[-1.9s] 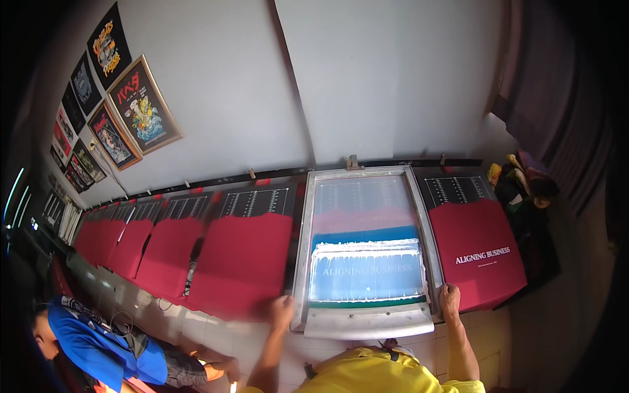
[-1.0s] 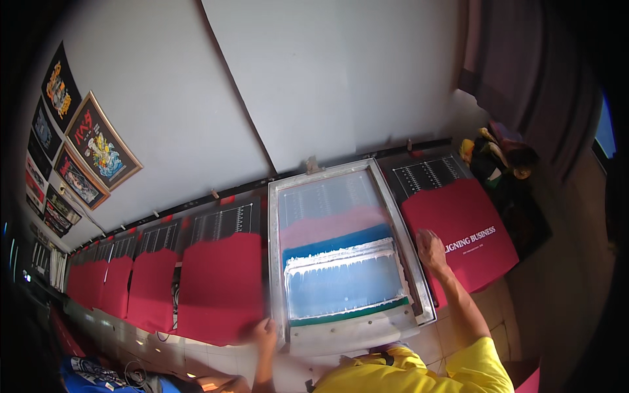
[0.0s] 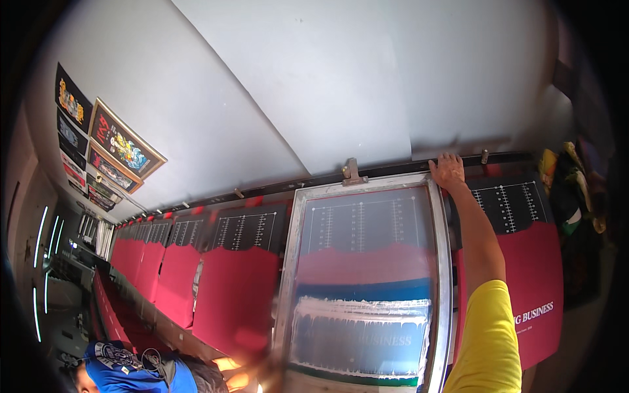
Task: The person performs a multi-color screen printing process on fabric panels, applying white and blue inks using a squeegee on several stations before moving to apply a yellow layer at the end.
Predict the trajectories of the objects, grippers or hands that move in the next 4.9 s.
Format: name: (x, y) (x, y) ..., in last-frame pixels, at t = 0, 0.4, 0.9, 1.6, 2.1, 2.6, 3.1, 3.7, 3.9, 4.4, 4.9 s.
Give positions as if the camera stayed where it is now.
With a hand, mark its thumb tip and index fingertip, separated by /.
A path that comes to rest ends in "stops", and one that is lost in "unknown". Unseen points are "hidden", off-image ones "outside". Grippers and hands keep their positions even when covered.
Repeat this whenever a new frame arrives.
aluminium screen printing frame: (364, 285) (360, 286) (359, 291) (358, 294) (355, 301) stops
metal squeegee with green blade: (349, 386) (349, 386) (349, 386) (349, 386) (342, 385) (344, 361) (357, 319) (342, 381) (340, 377) stops
left hand: (272, 360)/(269, 356) (267, 357)/(268, 359) (271, 350)/(268, 356) (276, 343)/(276, 339) outside (345, 388)/outside (343, 390)/outside outside outside/(302, 378) (294, 364)/(298, 358) (295, 361)/(299, 357)
right hand: (431, 162)/(439, 157) (445, 197)/(450, 187) (444, 363)/(448, 354) (447, 354)/(446, 351) outside/(363, 387) (375, 371)/(369, 364) (380, 325)/(382, 318) (369, 387)/(369, 384) (370, 383)/(369, 379) (415, 382)/(412, 378) (409, 383)/(406, 375)

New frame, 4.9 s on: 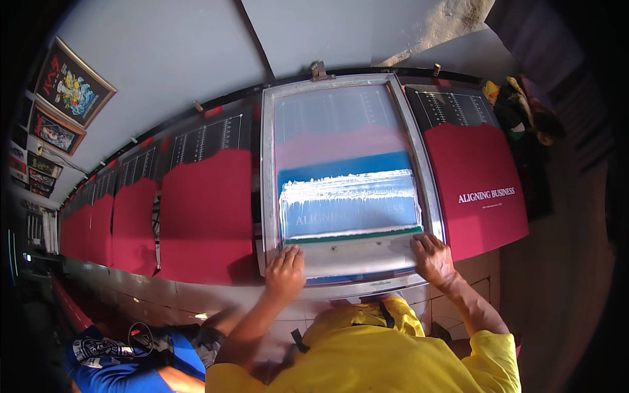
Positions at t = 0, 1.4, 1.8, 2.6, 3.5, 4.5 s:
metal squeegee with green blade: (354, 255) (351, 193) (360, 271) (358, 282) stops
left hand: (295, 261)/(299, 253) (287, 205)/(291, 202) (300, 272)/(304, 261) (270, 257)/(267, 250) (267, 247)/(268, 247) (258, 263)/(257, 263)
right hand: (420, 253)/(416, 242) (414, 191)/(412, 188) (423, 264)/(420, 254) (446, 231)/(445, 224) (447, 215)/(445, 210) (440, 213)/(437, 207)

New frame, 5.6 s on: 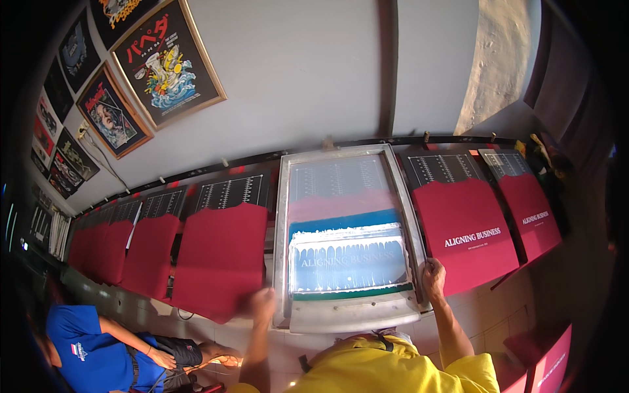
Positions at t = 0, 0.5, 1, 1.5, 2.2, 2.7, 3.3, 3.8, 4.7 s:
metal squeegee with green blade: (354, 311) (357, 311) (352, 304) (349, 273) (352, 309) (347, 250) (349, 283) (352, 282) (284, 315)
left hand: (273, 289)/(273, 294) (296, 334)/(300, 311) (291, 313)/(297, 297) (292, 277)/(300, 267) (292, 308)/(301, 295) (291, 255)/(299, 246) (291, 282)/(299, 272) (291, 287)/(299, 277) (266, 295)/(262, 298)
right hand: (428, 263)/(426, 261) (400, 323)/(393, 301) (407, 301)/(407, 296) (401, 269)/(399, 264) (407, 300)/(405, 289) (401, 245)/(398, 240) (402, 274)/(399, 267) (407, 278)/(406, 271) (423, 276)/(428, 268)

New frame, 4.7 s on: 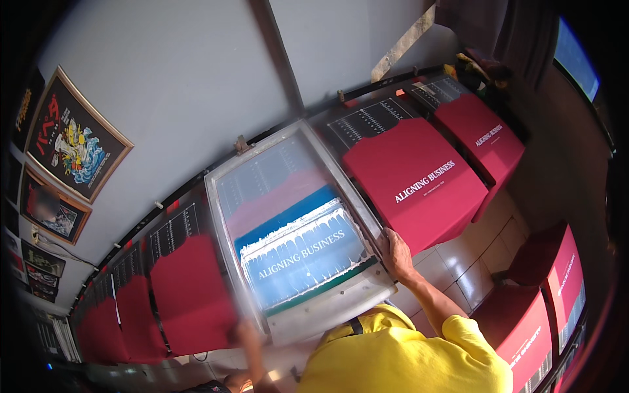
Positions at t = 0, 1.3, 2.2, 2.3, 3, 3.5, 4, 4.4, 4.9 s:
aluminium screen printing frame: (291, 224) (209, 267) (182, 286) (183, 285) (179, 277) (183, 279) (184, 275) (192, 263) (200, 265)
left hand: (246, 316)/(247, 320) (208, 372)/(219, 373) (208, 370)/(219, 375) (210, 370)/(220, 374) (200, 365)/(212, 371) (205, 369)/(217, 374) (193, 354)/(202, 356) (185, 336)/(191, 338) (186, 335)/(194, 340)
right hand: (384, 240)/(386, 230) (307, 242)/(300, 235) (248, 239)/(240, 236) (248, 238)/(241, 236) (245, 242)/(238, 239) (250, 245)/(241, 240) (257, 244)/(249, 238) (279, 250)/(272, 241) (287, 267)/(282, 258)

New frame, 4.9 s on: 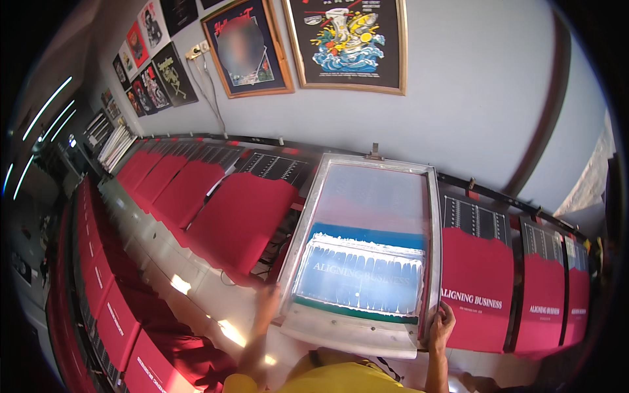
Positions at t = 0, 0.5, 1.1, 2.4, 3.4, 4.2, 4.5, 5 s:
metal squeegee with green blade: (351, 329) (351, 329) (351, 329) (330, 315) (358, 258) (336, 304) stops
left hand: (279, 284)/(278, 293) (275, 268)/(275, 276) (279, 264)/(280, 271) (282, 319)/(288, 323) (323, 328)/(323, 339) (320, 329)/(318, 336) (305, 326)/(311, 329) (290, 290)/(296, 283)
right hand: (439, 313)/(440, 303) (428, 318)/(430, 308) (427, 315)/(428, 307) (350, 344)/(355, 320) (373, 271)/(372, 262) (356, 313)/(359, 308) (356, 317)/(357, 310) (386, 322)/(387, 314)

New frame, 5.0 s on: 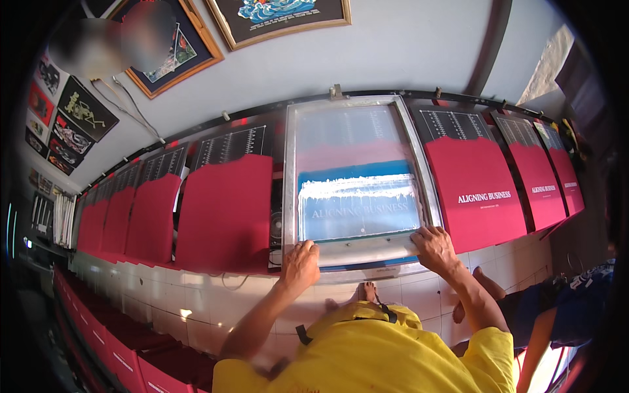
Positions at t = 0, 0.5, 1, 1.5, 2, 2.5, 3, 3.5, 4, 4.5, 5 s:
aluminium screen printing frame: (356, 181) (356, 181) (356, 181) (356, 181) (356, 181) (356, 181) (356, 181) (357, 181) (353, 181) (286, 185) (228, 198)
metal squeegee with green blade: (362, 250) (367, 280) (357, 222) (367, 278) (359, 246) (360, 222) (368, 265) (363, 274) stops
left hand: (311, 260)/(314, 251) (307, 271)/(313, 260) (306, 211)/(309, 205) (304, 263)/(312, 252) (306, 224)/(311, 217) (303, 223)/(310, 215) (312, 284)/(318, 264) (286, 248)/(281, 245) (290, 246)/(283, 244) (222, 250)/(227, 250) (181, 246)/(184, 253)
right hand: (418, 246)/(415, 238) (420, 264)/(417, 254) (410, 205)/(409, 201) (419, 257)/(415, 245) (413, 221)/(411, 213) (416, 216)/(415, 210) (404, 283)/(413, 260) (444, 230)/(444, 225) (446, 227)/(443, 240) (393, 243)/(390, 253) (315, 248)/(318, 255)

